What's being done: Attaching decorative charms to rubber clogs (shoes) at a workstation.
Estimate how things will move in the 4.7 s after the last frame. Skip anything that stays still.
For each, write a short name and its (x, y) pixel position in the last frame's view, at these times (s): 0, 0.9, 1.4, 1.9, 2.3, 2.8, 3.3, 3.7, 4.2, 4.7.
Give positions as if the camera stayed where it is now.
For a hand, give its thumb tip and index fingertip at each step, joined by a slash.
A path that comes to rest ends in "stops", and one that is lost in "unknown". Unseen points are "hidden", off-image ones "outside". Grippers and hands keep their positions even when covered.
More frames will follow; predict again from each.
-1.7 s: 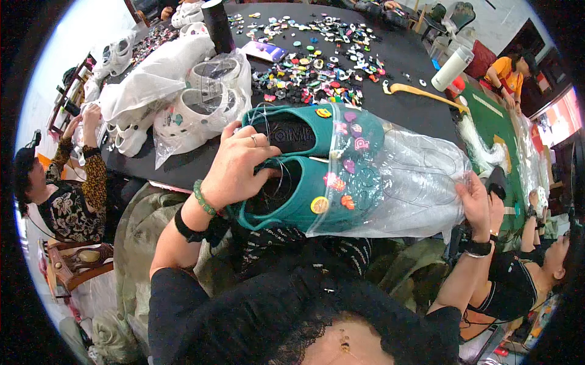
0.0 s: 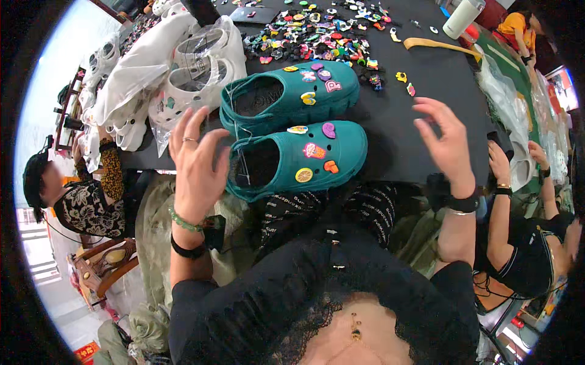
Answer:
teal clog: (291, 96) (291, 96) (291, 96) (291, 96) (291, 96) (291, 96) (295, 91) (301, 91) (298, 74) (282, 63)
teal clog: (297, 160) (296, 154) (322, 148) (322, 153) (321, 158) (328, 149) stops
green woven sack: (416, 239) (416, 239) (416, 239) (416, 239) (416, 239) (416, 239) (416, 239) (416, 239) (416, 239) (430, 256)
pink letter charm: (333, 86) (333, 86) (333, 86) (333, 86) (333, 86) (333, 86) (333, 86) (333, 86) (316, 73) hidden
left hand: (221, 151)/(225, 130) (275, 100)/(269, 94) (250, 139)/(254, 110) (152, 169)/(155, 137) (69, 74)/(89, 43) (297, 55)/(296, 58) (287, 86)/(271, 89) (296, 72)/(311, 85) (252, 84)/(265, 60) (230, 81)/(252, 51)
right hand: (420, 123)/(421, 108) (348, 156)/(357, 117) (382, 149)/(386, 118) (380, 154)/(384, 119) (380, 159)/(382, 118) (398, 156)/(400, 123) (482, 69)/(476, 58) (442, 29)/(436, 16) (509, 245)/(515, 239) (437, 296)/(447, 291)

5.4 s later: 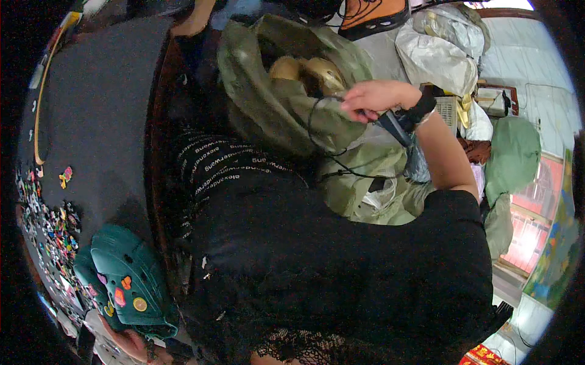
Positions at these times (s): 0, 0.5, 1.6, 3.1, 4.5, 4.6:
teal clog: (91, 283) (106, 289) (115, 310) stops
green woven sack: (292, 87) (259, 111) (143, 334) stops
pink letter charm: hidden (98, 288) (105, 316) (106, 318) hidden hidden
left hand: (116, 324)/(99, 309) (127, 317)/(113, 306) (116, 310)/(107, 300) (119, 312)/(104, 300) (106, 311)/(104, 300) (108, 310)/(105, 301)
right hand: (344, 110)/(361, 120) (255, 108)/(261, 100) (108, 292)/(85, 277) (103, 299)/(88, 284) (105, 294)/(85, 288) (109, 292)/(85, 286)

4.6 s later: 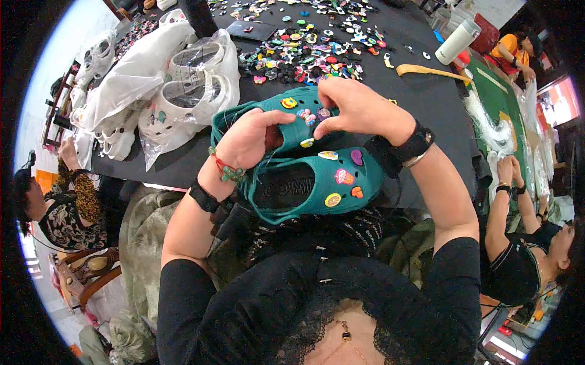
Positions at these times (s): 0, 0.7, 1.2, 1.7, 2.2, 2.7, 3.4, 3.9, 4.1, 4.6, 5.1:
teal clog: (287, 123) (287, 118) (286, 119) (293, 118) (288, 108) (321, 125) (466, 112) (467, 107) (474, 111) stops
teal clog: (315, 185) (315, 185) (315, 185) (315, 185) (310, 194) (356, 199) (474, 152) (463, 154) (474, 168) stops
white clog: (192, 59) (192, 59) (192, 59) (192, 59) (192, 59) (192, 59) (192, 59) (188, 68) (197, 87) (263, 144) (272, 152)
white clog: (183, 102) (183, 102) (183, 102) (183, 102) (183, 102) (183, 102) (183, 102) (163, 115) (168, 138) (244, 195) (244, 215)
clear printed zip bag: (189, 89) (189, 89) (189, 89) (189, 89) (189, 89) (189, 89) (189, 89) (179, 96) (190, 117) (259, 176) (274, 182)
pink letter charm: hidden (327, 117) (348, 102) (363, 90) hidden hidden hidden hidden hidden hidden hidden
left hand: (291, 115)/(298, 115) (289, 104)/(302, 106) (287, 106)/(299, 108) (286, 96)/(295, 110) (251, 84)/(280, 110) (161, 105)/(176, 93) (229, 117)/(215, 71) (208, 112)/(211, 100) (203, 151)/(211, 141) (309, 238)/(326, 224) (314, 234)/(323, 199)
right hand: (319, 134)/(330, 103) (329, 128)/(334, 109) (330, 116)/(329, 111) (362, 80)/(370, 84) (293, 166)/(286, 133) (398, 143)/(393, 128) (495, 141)/(494, 125) (478, 129)/(478, 113) (441, 135)/(438, 122) (331, 187)/(325, 195) (343, 167)/(345, 180)

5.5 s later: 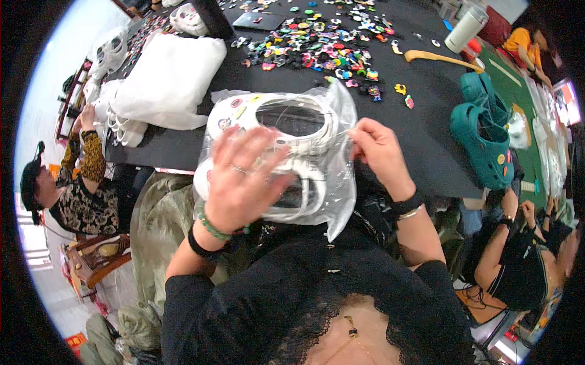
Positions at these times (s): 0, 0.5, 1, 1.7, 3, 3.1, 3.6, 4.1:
white clog: (272, 118) (274, 124) (298, 88) (326, 93) (324, 95) (324, 93) stops
white clog: (261, 187) (262, 187) (278, 148) (303, 139) (296, 143) (295, 141) stops
clear printed zip bag: (279, 153) (276, 159) (297, 126) (326, 127) (319, 129) stops
left hand: (280, 174)/(283, 147) (215, 150)/(219, 149) (221, 78)/(220, 81) (333, 219)/(329, 204) (338, 225)/(330, 223) (336, 226)/(328, 221) (317, 233)/(309, 228) (317, 228)/(302, 217)
right hand: (353, 131)/(353, 142) (363, 134)/(366, 145) (375, 140)/(374, 128) (387, 154)/(376, 157) (345, 223)/(342, 223) (347, 217)/(346, 221) (393, 145)/(393, 162) (390, 128)/(388, 143)

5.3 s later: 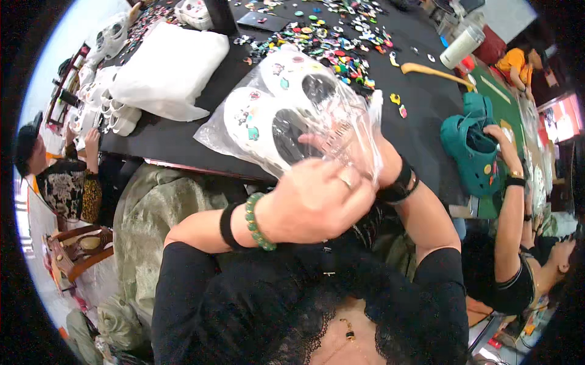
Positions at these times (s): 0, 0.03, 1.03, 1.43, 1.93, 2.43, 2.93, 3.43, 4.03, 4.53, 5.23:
white clog: (306, 84) (305, 85) (348, 97) (371, 116) (397, 92) (434, 100) (396, 125) (398, 125) (400, 124) (396, 126) (289, 138)
white clog: (274, 132) (273, 131) (318, 171) (353, 180) (375, 147) (400, 118) (354, 109) (354, 104) (344, 107) (342, 103) (273, 92)
clear printed zip bag: (288, 114) (289, 113) (338, 131) (262, 119) (261, 108) (188, 80) (158, 83) (407, 115) (502, 101) (476, 94) (476, 94)
left hand: (356, 186)/(353, 187) (361, 197)/(360, 197) (250, 79)/(264, 83) (148, 74)/(156, 71) (143, 85)/(141, 82) (79, 136)/(75, 133) (121, 107)/(100, 94) (437, 242)/(455, 243) (362, 187)/(400, 149) (359, 169)/(365, 164) (221, 158)/(218, 157)
right hand: (316, 149)/(319, 119) (310, 148)/(314, 113) (386, 169)/(375, 143) (404, 181)/(400, 159) (421, 153)/(425, 137) (432, 128)/(436, 126) (376, 119)/(391, 120) (483, 163)/(504, 108) (500, 126)/(525, 111) (407, 156)/(418, 126) (357, 180)/(358, 162)

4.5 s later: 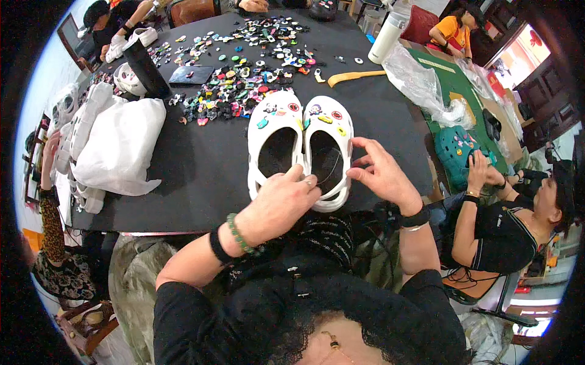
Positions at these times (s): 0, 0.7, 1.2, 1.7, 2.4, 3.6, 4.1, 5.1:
white clog: (328, 151) (230, 194) (228, 192) (231, 196) (235, 191) (239, 193) (237, 195) (242, 199)
white clog: (276, 141) (210, 150) stops
yellow charm: hidden (324, 114) (324, 114) (324, 114) (324, 114) (261, 171) (253, 176) (262, 186)
left hand: (305, 202)/(309, 196) (179, 226)/(177, 225) (202, 214)/(205, 204) (225, 189)/(226, 191) (234, 188)/(234, 171) (248, 180)/(255, 169) (251, 185)/(256, 174) (257, 198)/(261, 183)
right hand: (349, 174)/(354, 141) (305, 213)/(301, 196) (281, 191)/(280, 154) (276, 196)/(274, 157) (342, 121)/(347, 114) (273, 172)/(271, 163) (271, 159)/(255, 139) (277, 183)/(253, 160)

